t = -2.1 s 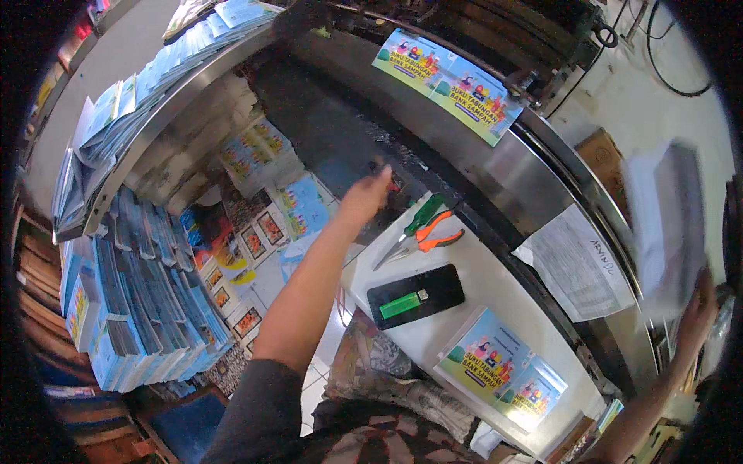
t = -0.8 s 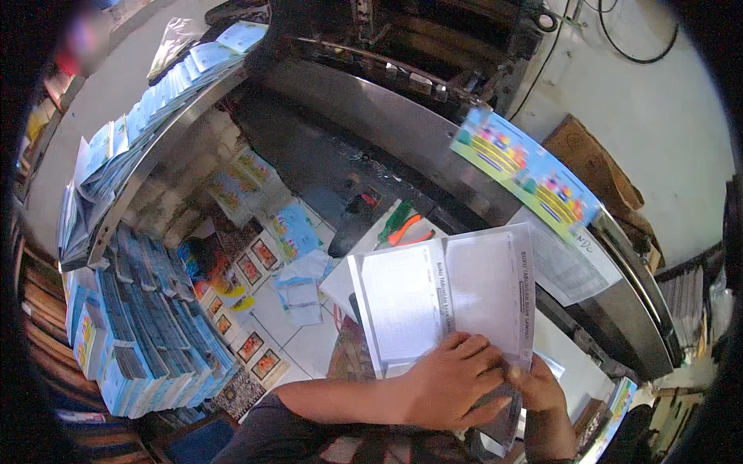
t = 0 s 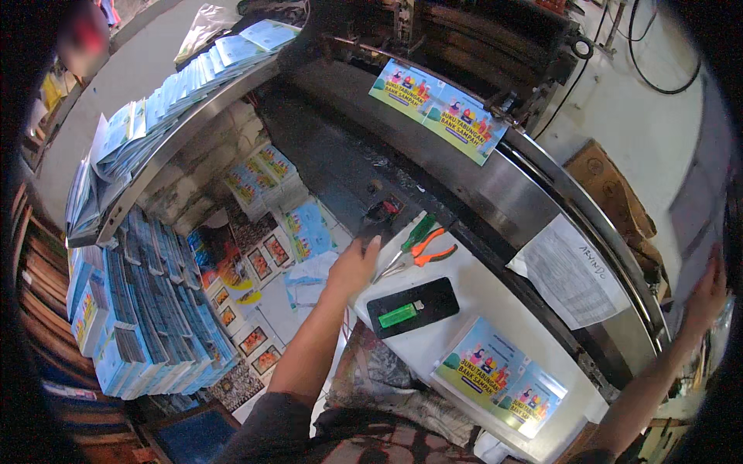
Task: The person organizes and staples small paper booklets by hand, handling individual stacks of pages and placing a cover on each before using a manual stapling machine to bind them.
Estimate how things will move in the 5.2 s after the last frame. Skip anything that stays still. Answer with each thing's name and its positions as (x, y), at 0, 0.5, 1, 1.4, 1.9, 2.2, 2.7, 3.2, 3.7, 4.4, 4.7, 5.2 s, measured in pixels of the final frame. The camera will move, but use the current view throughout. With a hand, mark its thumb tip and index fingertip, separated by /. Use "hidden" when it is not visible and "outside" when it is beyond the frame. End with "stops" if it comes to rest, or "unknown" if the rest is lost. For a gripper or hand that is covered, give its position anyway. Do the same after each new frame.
blue and yellow booklet: (704, 203) (422, 113) (422, 113) (422, 113) (422, 113) (422, 113) hidden hidden hidden hidden hidden hidden
blue and yellow booklet: (500, 375) (500, 375) (495, 373) (552, 337) (575, 224) (575, 224) (575, 224) (575, 224) (575, 224) hidden hidden hidden
blue and yellow booklet: hidden hidden hidden hidden (503, 372) (500, 368) (532, 352) (571, 215) (432, 109) stops
right hand: (700, 264)/(712, 241) (558, 322)/(562, 302) (494, 421)/(518, 386) (621, 359)/(622, 343) (570, 299)/(567, 281) (495, 420)/(517, 380) (603, 354)/(603, 344) (584, 255)/(576, 235) (497, 410)/(518, 368) (495, 416)/(517, 373) (480, 429)/(498, 391) (482, 421)/(503, 387)

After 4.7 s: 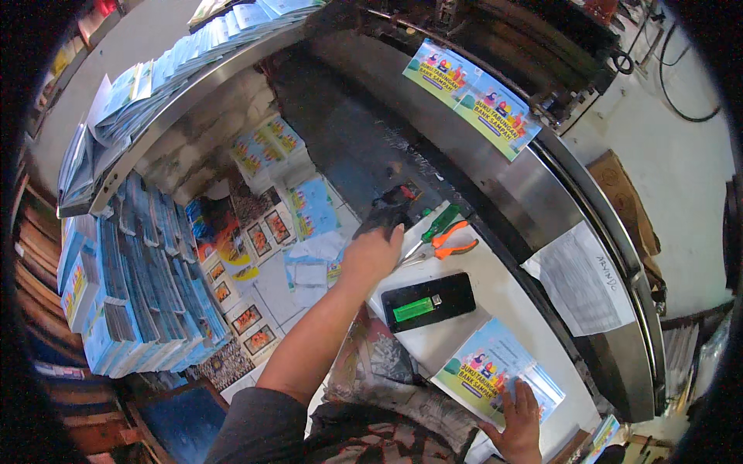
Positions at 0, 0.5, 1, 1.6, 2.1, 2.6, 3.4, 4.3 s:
blue and yellow booklet: (500, 375) (505, 376) (502, 384) (678, 190) (601, 238) stops
blue and yellow booklet: hidden hidden hidden (534, 390) (533, 386) (509, 388) (621, 223) (495, 115)
left hand: (401, 228)/(382, 243) (397, 220)/(378, 230) (393, 220)/(372, 227) (392, 224)/(372, 233) (384, 220)/(367, 228) (383, 220)/(366, 228) (401, 228)/(383, 243) (398, 231)/(380, 247)
right hand: (483, 430)/(506, 393) (488, 423)/(512, 390) (494, 422)/(507, 392) (666, 272)/(675, 238) (501, 414)/(524, 383) (473, 434)/(504, 399) (640, 282)/(636, 254) (556, 402)/(561, 389)

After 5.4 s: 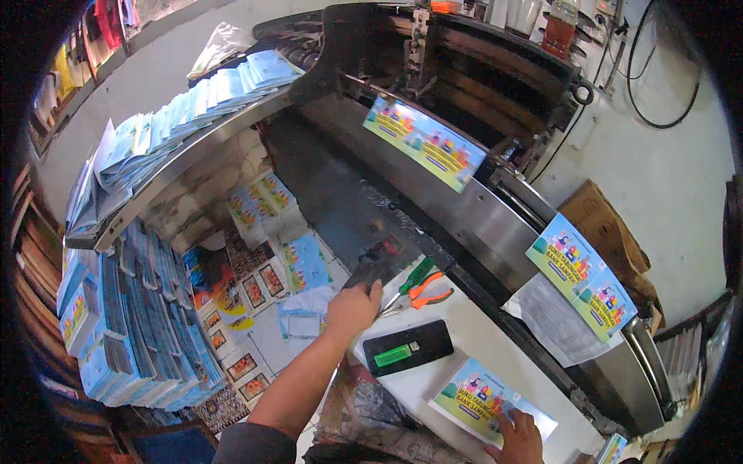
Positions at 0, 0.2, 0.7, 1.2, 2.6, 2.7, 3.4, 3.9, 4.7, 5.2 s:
blue and yellow booklet: (492, 406) (492, 407) (490, 405) (486, 407) (427, 157) (427, 157) (427, 157) (427, 157) hidden hidden
blue and yellow booklet: hidden hidden hidden hidden (487, 402) (486, 402) (596, 243) (440, 156) stops
right hand: (484, 449)/(502, 414) (487, 449)/(505, 413) (490, 445)/(505, 413) (492, 445)/(511, 410) (493, 450)/(515, 416) (495, 449)/(515, 415) (625, 287)/(621, 259) (493, 438)/(513, 399) (478, 452)/(495, 415) (487, 454)/(498, 426)

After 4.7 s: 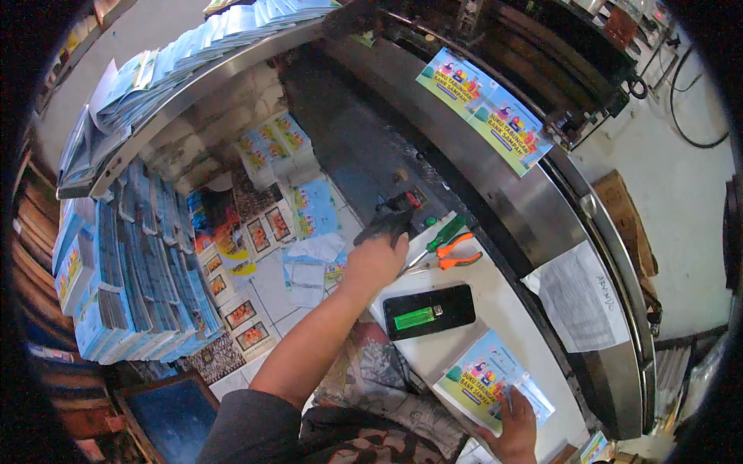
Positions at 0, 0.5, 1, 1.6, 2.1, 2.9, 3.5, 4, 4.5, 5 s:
blue and yellow booklet: (483, 110) (483, 110) (483, 110) (478, 111) (433, 213) (510, 365) (486, 370) (486, 370) (486, 370) hidden
blue and yellow booklet: (495, 386) (494, 384) (704, 235) (602, 265) (602, 265) (602, 265) (604, 253) (610, 427) (512, 365) (471, 332)
left hand: (404, 236)/(386, 251) (402, 237)/(384, 250) (399, 238)/(387, 245) (469, 101)/(470, 112) (457, 258)/(451, 231) (504, 353)/(489, 349) (599, 162)/(596, 156) (644, 366)/(662, 336) (425, 323)/(427, 295) (270, 249)/(269, 232)
right hand: (480, 429)/(503, 393) (487, 431)/(503, 404) (685, 315)/(695, 282) (570, 335)/(581, 312) (557, 375)/(575, 357) (530, 374)/(548, 358) (535, 438)/(556, 430) (590, 412)/(617, 382) (533, 378)/(543, 354) (448, 97)/(465, 79)

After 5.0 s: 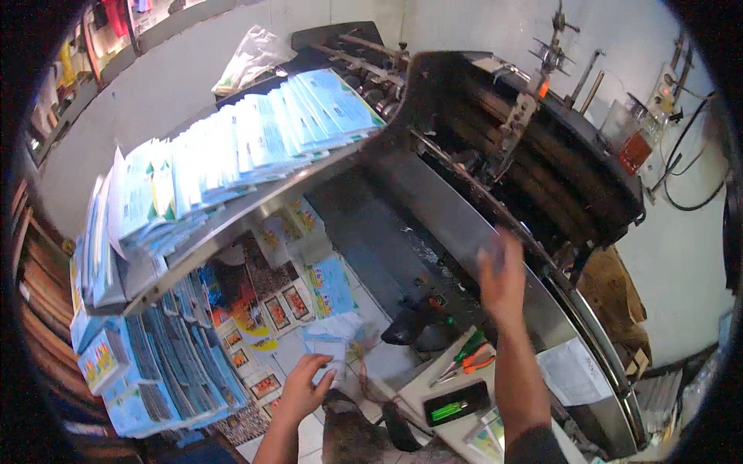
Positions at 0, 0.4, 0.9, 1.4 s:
left hand: (333, 374)/(330, 360) (239, 418)/(234, 416) (231, 447)/(232, 439) (219, 354)/(216, 348)
right hand: (485, 254)/(499, 233) (508, 178)/(514, 182) (473, 184)/(483, 172) (471, 197)/(479, 218)

